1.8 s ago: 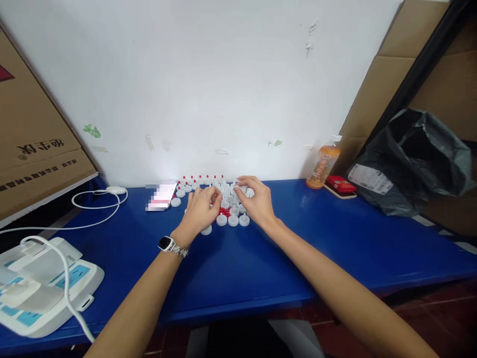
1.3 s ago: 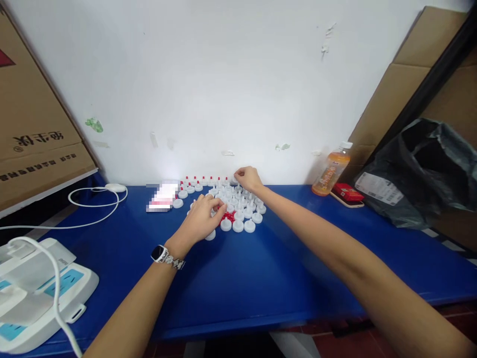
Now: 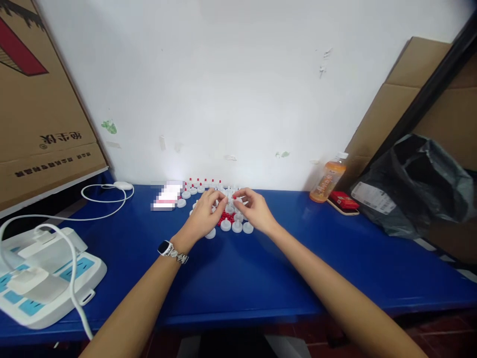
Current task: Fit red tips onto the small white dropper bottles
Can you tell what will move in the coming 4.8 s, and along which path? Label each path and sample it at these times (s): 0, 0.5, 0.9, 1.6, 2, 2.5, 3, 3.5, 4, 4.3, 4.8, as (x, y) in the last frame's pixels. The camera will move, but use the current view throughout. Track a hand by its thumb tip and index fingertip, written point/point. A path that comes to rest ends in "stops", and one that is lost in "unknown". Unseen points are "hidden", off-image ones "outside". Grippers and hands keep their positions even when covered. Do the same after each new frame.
white dropper cap: (238, 203) (237, 205) (249, 202) (212, 192) hidden hidden hidden hidden hidden hidden hidden
white dropper cap: (201, 189) (201, 189) (201, 189) hidden hidden (209, 186) (231, 205) (234, 206) (247, 189) (233, 183) (229, 189)
left hand: (227, 200)/(227, 205) (229, 197)/(225, 211) (229, 209)/(230, 209) (205, 205)/(205, 208) (207, 205)/(208, 208) (201, 198)/(203, 200) (226, 204)/(223, 212) (223, 193)/(219, 210) (227, 210)/(228, 208) (226, 207)/(225, 213) (223, 207)/(221, 215)
right hand: (236, 201)/(234, 198) (241, 208)/(235, 200) (247, 200)/(245, 198) (210, 185)/(208, 188) (204, 188)/(206, 186) (205, 180)/(204, 180) (230, 207)/(225, 202) (233, 203)/(222, 195) (246, 183)/(245, 184) (234, 179)/(230, 178) (230, 185)/(228, 186)

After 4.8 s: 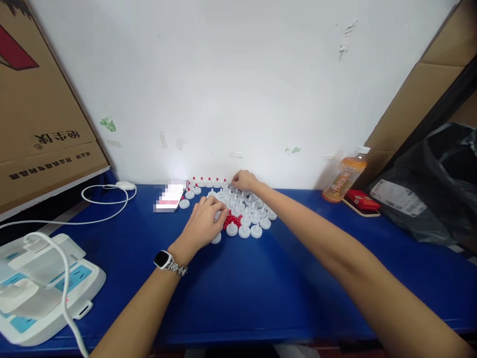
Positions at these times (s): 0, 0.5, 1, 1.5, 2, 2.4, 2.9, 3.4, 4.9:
white dropper cap: (224, 185) (224, 185) (235, 209) (240, 210) (252, 204) (225, 183) (228, 189) hidden hidden
white dropper cap: (217, 184) (217, 184) (217, 184) (217, 184) (217, 184) (217, 184) (217, 184) (216, 185) (242, 214)
left hand: (229, 209)/(226, 218) (222, 207)/(221, 213) (229, 205)/(226, 207) (231, 197)/(230, 213) (229, 210)/(231, 209) (221, 208)/(220, 215) (214, 206)/(217, 212) (213, 204)/(215, 212) (237, 212)/(236, 218)
right hand: (235, 183)/(234, 185) (226, 182)/(225, 181) (237, 204)/(233, 200) (242, 209)/(231, 199) (246, 198)/(246, 196) (227, 178)/(223, 178) (229, 184)/(228, 184) (217, 183)/(217, 182) (239, 217)/(237, 207)

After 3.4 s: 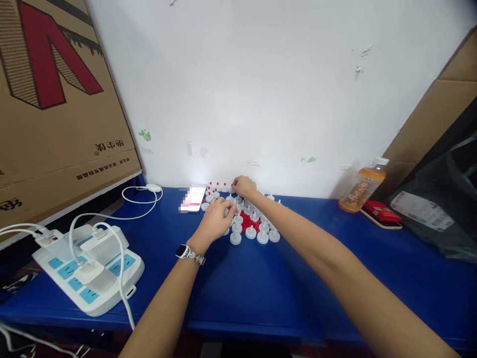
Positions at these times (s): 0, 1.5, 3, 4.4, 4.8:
white dropper cap: (233, 190) (262, 216) hidden hidden hidden
white dropper cap: (225, 189) (225, 189) (232, 186) (261, 212) (260, 209)
left hand: (235, 207)/(236, 214) (259, 215)/(257, 220) (229, 211)/(232, 213) (254, 208)/(252, 219) (254, 203)/(253, 217)
right hand: (234, 187)/(234, 187) (261, 219)/(259, 210) (231, 187)/(234, 185) (261, 215)/(255, 201) (259, 210)/(253, 199)

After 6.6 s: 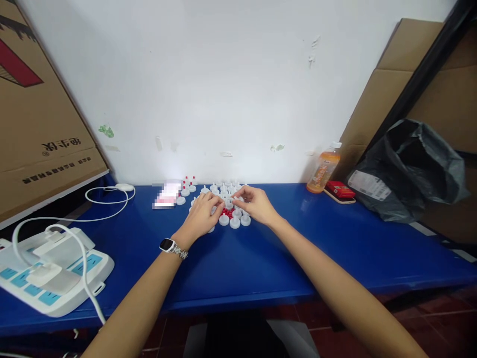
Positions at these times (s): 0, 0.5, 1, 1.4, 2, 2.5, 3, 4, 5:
white dropper cap: (238, 200) (232, 194) (209, 180) hidden hidden hidden hidden hidden hidden
white dropper cap: (192, 188) (192, 188) (192, 188) (192, 188) (195, 185) (227, 199) (230, 195) (230, 198) (232, 199)
left hand: (224, 204)/(224, 209) (214, 208)/(215, 209) (202, 205)/(200, 212) (197, 207)/(196, 213) (189, 206)/(188, 212) (221, 198)/(219, 202) (223, 190)/(222, 200) (225, 189)/(220, 204) (226, 198)/(224, 208)
right hand: (234, 201)/(235, 200) (228, 190)/(226, 190) (208, 178)/(206, 179) (205, 182)/(205, 181) (194, 183)/(195, 183) (222, 202)/(221, 198) (228, 198)/(221, 191) (231, 198)/(223, 196) (231, 201)/(225, 196)

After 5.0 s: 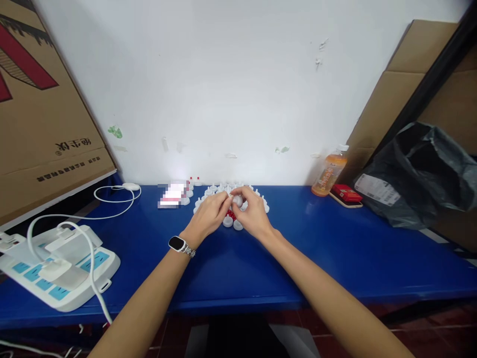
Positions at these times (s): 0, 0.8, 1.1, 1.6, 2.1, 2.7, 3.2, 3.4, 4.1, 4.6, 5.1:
white dropper cap: (237, 201) (245, 198) (246, 207) (235, 228) hidden hidden hidden hidden hidden hidden hidden
white dropper cap: (198, 183) (198, 183) (198, 183) (198, 183) (198, 183) (198, 184) (210, 187) (224, 198) (246, 194) (233, 196) (203, 189)
left hand: (232, 200)/(229, 209) (227, 196)/(225, 203) (225, 203)/(227, 204) (217, 196)/(220, 198) (190, 191)/(194, 198) (197, 213)/(191, 222) (197, 205)/(195, 213) (218, 198)/(216, 201) (220, 192)/(220, 203) (212, 201)/(214, 206) (205, 208)/(203, 214)
right hand: (236, 203)/(231, 197) (243, 195)/(242, 194) (242, 206)/(241, 205) (236, 228)/(233, 224) (224, 202)/(224, 203) (198, 182)/(201, 178) (205, 185)/(206, 185) (224, 199)/(222, 197) (244, 194)/(241, 190) (230, 193)/(229, 193) (203, 187)/(202, 188)

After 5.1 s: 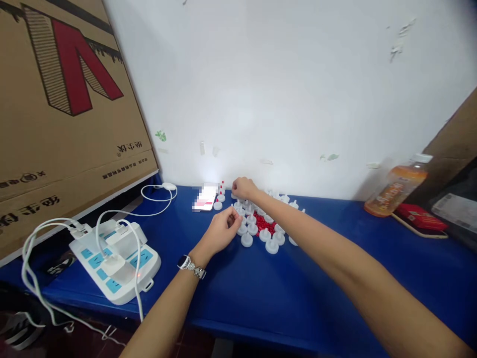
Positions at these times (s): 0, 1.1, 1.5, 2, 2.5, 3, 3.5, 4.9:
white dropper cap: (218, 205) (255, 212) (270, 211) (270, 205) (284, 205) (250, 186) (236, 194) hidden
white dropper cap: (221, 198) (221, 198) (221, 198) (221, 198) (221, 198) (221, 198) (221, 198) (259, 211)
left hand: (243, 216)/(239, 222) (249, 212)/(246, 218) (269, 212)/(266, 219) (264, 198)/(260, 214) (270, 215)/(270, 212) (242, 209)/(239, 216) (230, 207)/(222, 218) (266, 219)/(265, 209)
right hand: (235, 191)/(234, 192) (251, 216)/(248, 212) (270, 219)/(271, 205) (275, 211)/(267, 201) (282, 202)/(281, 200) (253, 181)/(250, 181) (237, 185)/(238, 183) (264, 201)/(270, 216)

